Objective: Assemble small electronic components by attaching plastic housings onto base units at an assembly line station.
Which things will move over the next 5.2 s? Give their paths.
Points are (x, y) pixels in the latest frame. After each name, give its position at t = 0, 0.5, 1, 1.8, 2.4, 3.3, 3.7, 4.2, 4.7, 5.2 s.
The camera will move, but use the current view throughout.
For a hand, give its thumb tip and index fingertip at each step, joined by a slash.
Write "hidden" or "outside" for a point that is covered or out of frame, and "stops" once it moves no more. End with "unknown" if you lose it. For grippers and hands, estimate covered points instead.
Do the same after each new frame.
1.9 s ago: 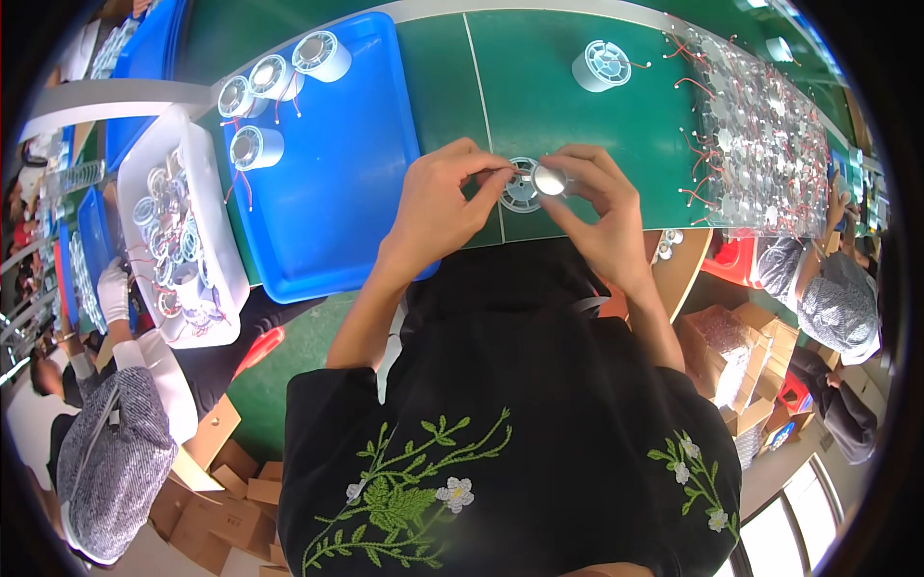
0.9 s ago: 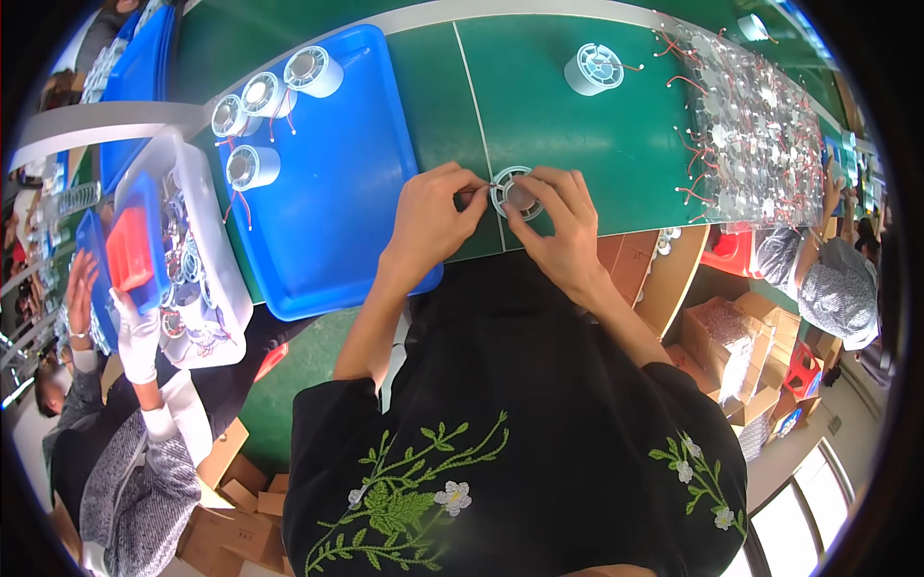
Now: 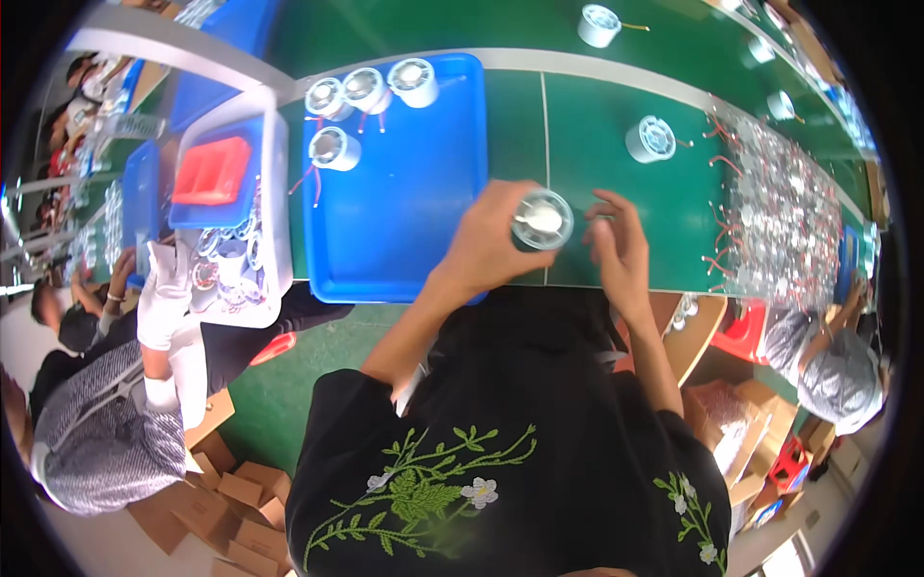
pale blue cylindrical housing: (541, 221) (459, 178) (380, 145) stops
silver disc with wires: (541, 218) (456, 174) (373, 141) stops
pale blue cylindrical housing: hidden outside (289, 0) (572, 254) (567, 250) (578, 254) stops
silver disc with wires: hidden hidden hidden hidden (706, 246) (659, 251) (638, 253) (605, 254) stops
pale blue housing with silver disc: (333, 149) (315, 135) (334, 146) stops
left hand: (540, 241)/(534, 189) (395, 106)/(380, 58) outside (524, 262)/(551, 257) (533, 251)/(537, 242) (558, 254)/(561, 230) (613, 294)/(611, 255) (588, 282)/(588, 251) (586, 276)/(587, 250) (585, 274)/(585, 239)
right hand: (590, 223)/(592, 198) (592, 228)/(585, 223) (718, 321)/(718, 319) (799, 266)/(805, 265) (734, 254)/(715, 227) (636, 272)/(633, 216) (621, 253)/(625, 238) (610, 245)/(604, 245) (601, 248)/(585, 233) (600, 249)/(595, 225)

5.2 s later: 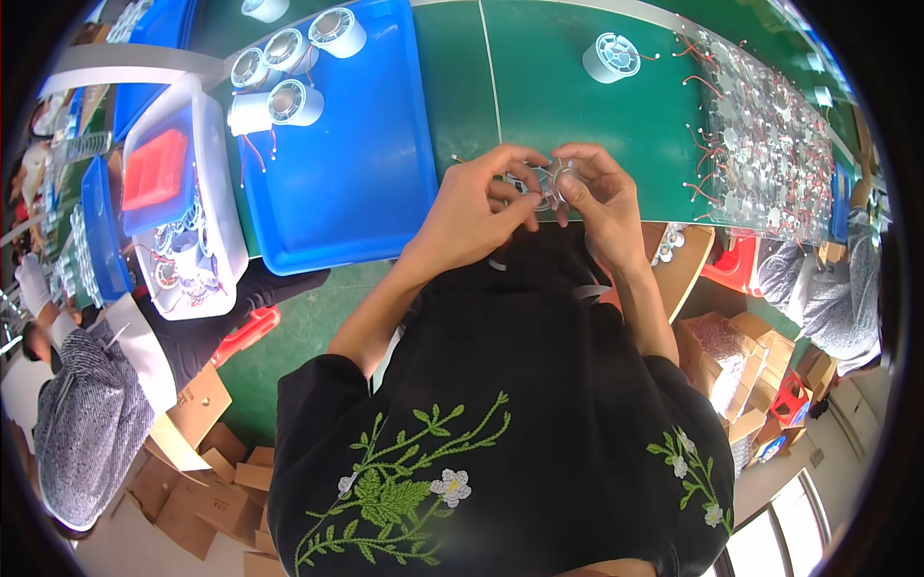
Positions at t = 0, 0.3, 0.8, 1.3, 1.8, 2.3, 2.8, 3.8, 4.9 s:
pale blue cylindrical housing: (530, 185) (530, 185) (532, 183) (533, 184) (532, 185) (535, 188) (535, 192) (539, 191) (330, 168)
silver disc with wires: (559, 180) (552, 179) (551, 178) (538, 186) (536, 189) (539, 191) (540, 193) (546, 189) (329, 168)
left hand: (544, 206)/(541, 167) (536, 202)/(541, 170) (506, 173)/(507, 167) (499, 186)/(499, 182) (498, 185)/(495, 182) (500, 185)/(495, 184) (499, 190)/(495, 186) (550, 208)/(542, 152) (349, 182)/(310, 145)
right hand: (558, 176)/(551, 151) (553, 174)/(548, 149) (543, 192)/(545, 150) (535, 200)/(535, 171) (535, 200)/(537, 170) (531, 203)/(533, 176) (535, 203)/(540, 180) (547, 188)/(547, 171) (540, 151)/(535, 130)

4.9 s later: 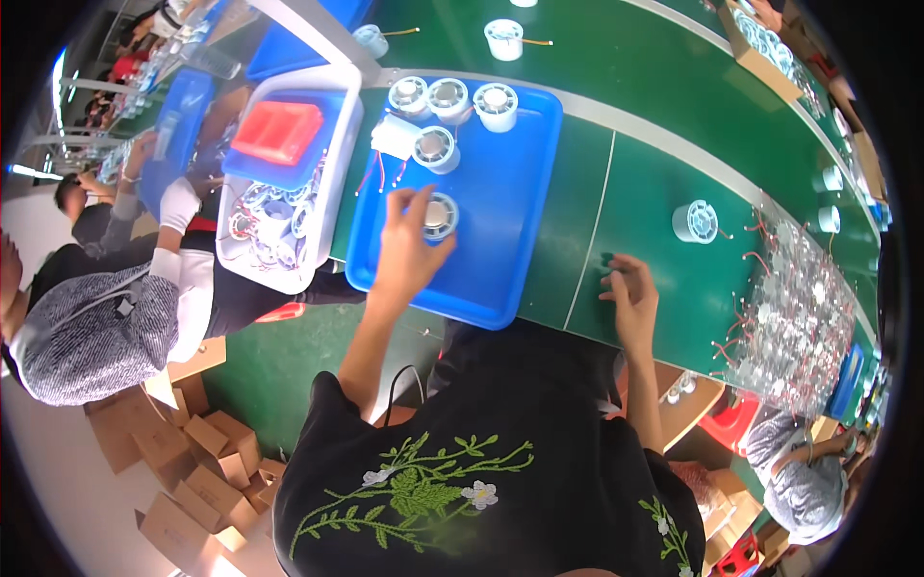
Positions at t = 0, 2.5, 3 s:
pale blue cylindrical housing: (437, 216) (464, 184) (464, 184)
silver disc with wires: (435, 215) (461, 182) (461, 182)
pale blue cylindrical housing: (504, 39) (473, 34) (471, 22)
left hand: (450, 237)/(432, 190) (480, 47)/(476, 6) (486, 28)/outside

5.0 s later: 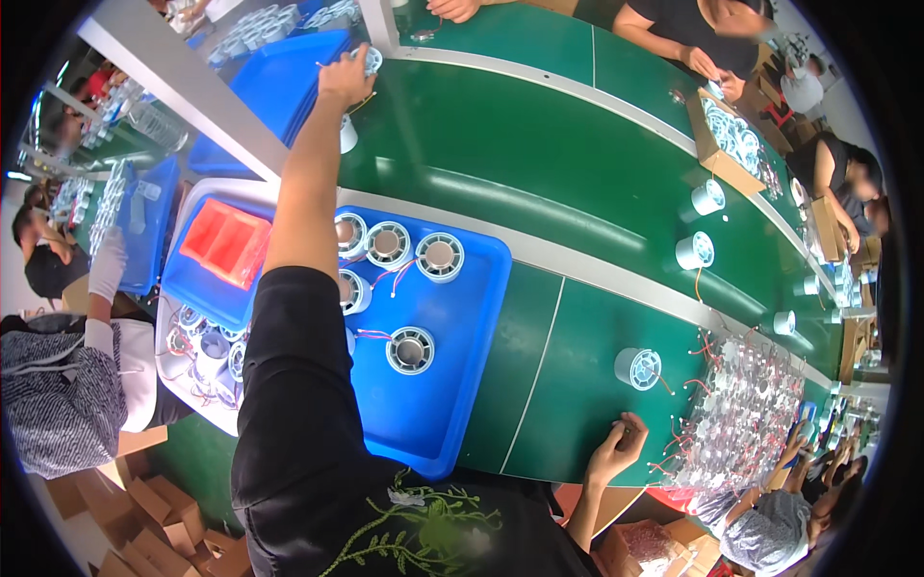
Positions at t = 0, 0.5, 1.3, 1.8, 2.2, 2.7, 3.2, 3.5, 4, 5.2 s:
pale blue cylindrical housing: (370, 61) (607, 315) (601, 309) stops
pale blue cylindrical housing: (346, 134) (346, 134) (513, 304) (576, 377) stops
pale blue cylindrical housing: (694, 251) (694, 251) (694, 251) (694, 251) (694, 251) (694, 251) (557, 166) (586, 368) (531, 428) (532, 432)
silver disc with wires: hidden hidden hidden hidden hidden hidden (721, 467) (711, 470) hidden (538, 435)
left hand: (375, 73)/(368, 41) (582, 336)/(622, 294) (341, 120)/(342, 85) (550, 392)/(590, 366) outside outside (580, 179)/(571, 139) (579, 387)/(611, 334) (508, 447)/(521, 410) (505, 442)/(505, 441)
right hand: (622, 422)/(627, 412) (615, 417)/(619, 408) (618, 408)/(619, 400) (592, 404)/(590, 399) (594, 416)/(592, 410) (594, 423)/(593, 417) (722, 458)/(734, 453) (703, 467)/(721, 458) (739, 494)/(754, 474) (529, 448)/(538, 426)

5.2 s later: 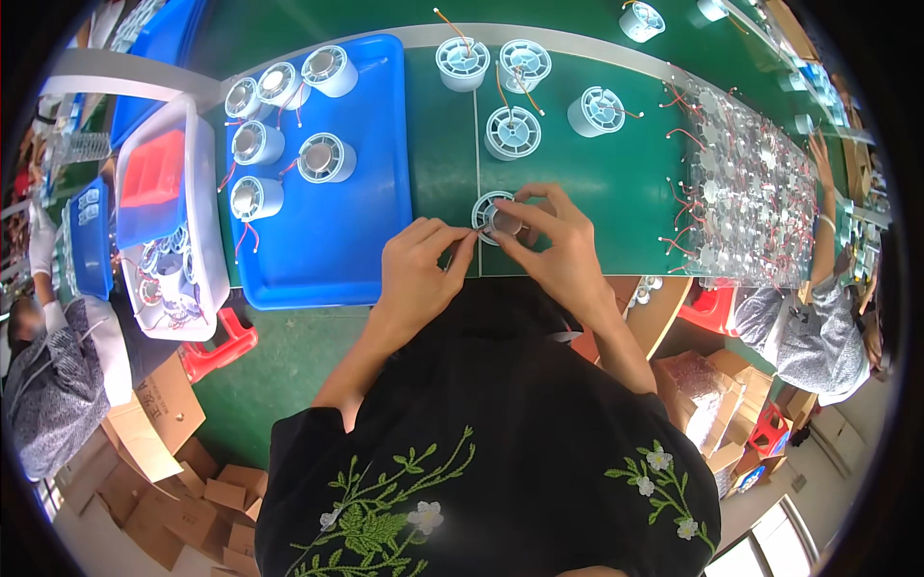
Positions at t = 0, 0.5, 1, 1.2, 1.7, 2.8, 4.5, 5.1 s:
pale blue cylindrical housing: (497, 216) (499, 214) (507, 210) (510, 208) (515, 206) (515, 209) (520, 215) (523, 213)
silver disc with wires: (505, 219) (501, 216) (511, 212) (515, 211) (525, 211) stops
left hand: (471, 239)/(470, 236) (468, 234)/(463, 234) (474, 229)/(468, 231) (476, 228)/(472, 227) (486, 225)/(485, 214) (483, 226)/(480, 222) (514, 241)/(509, 187) (522, 220)/(514, 181)
right hand: (502, 239)/(498, 204) (496, 231)/(496, 203) (505, 225)/(507, 198) (507, 224)/(509, 197) (515, 219)/(516, 192) unknown

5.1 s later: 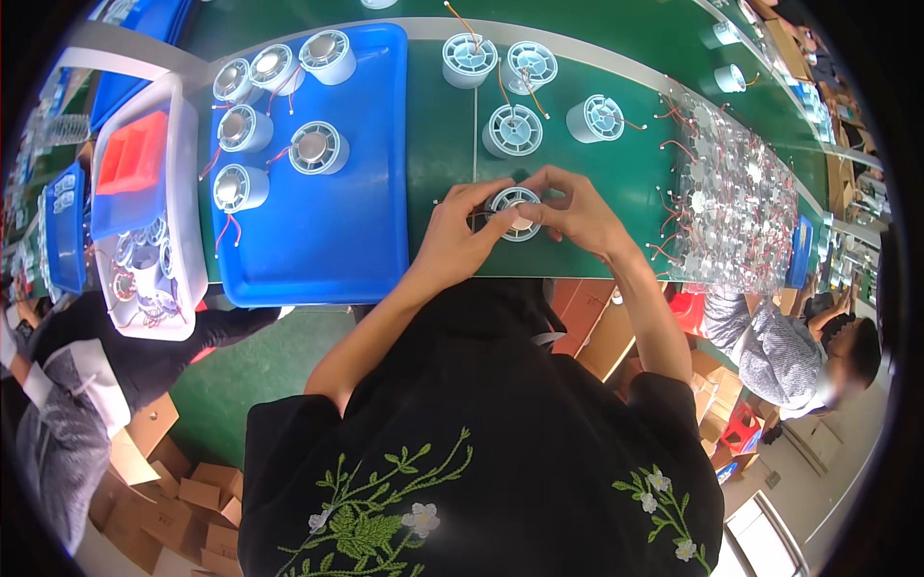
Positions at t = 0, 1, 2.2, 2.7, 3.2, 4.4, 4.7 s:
pale blue cylindrical housing: (515, 213) (365, 161) (283, 165) stops
silver disc with wires: (518, 216) (364, 158) (276, 164) stops
pale blue cylindrical housing: hidden outside hidden outside (465, 206) (496, 205) (511, 210)
silver disc with wires: hidden hidden hidden hidden hidden (589, 210) (559, 217)
left hand: (515, 221)/(508, 181) (395, 192)/(341, 132) outside outside (402, 224)/(448, 166) (479, 228)/(502, 167) (468, 239)/(472, 183)
right hand: (516, 211)/(519, 189) (592, 206)/(596, 228) (547, 219)/(554, 239) (538, 217)/(546, 242) (718, 179)/(737, 179) (567, 229)/(603, 176) (555, 233)/(589, 186)

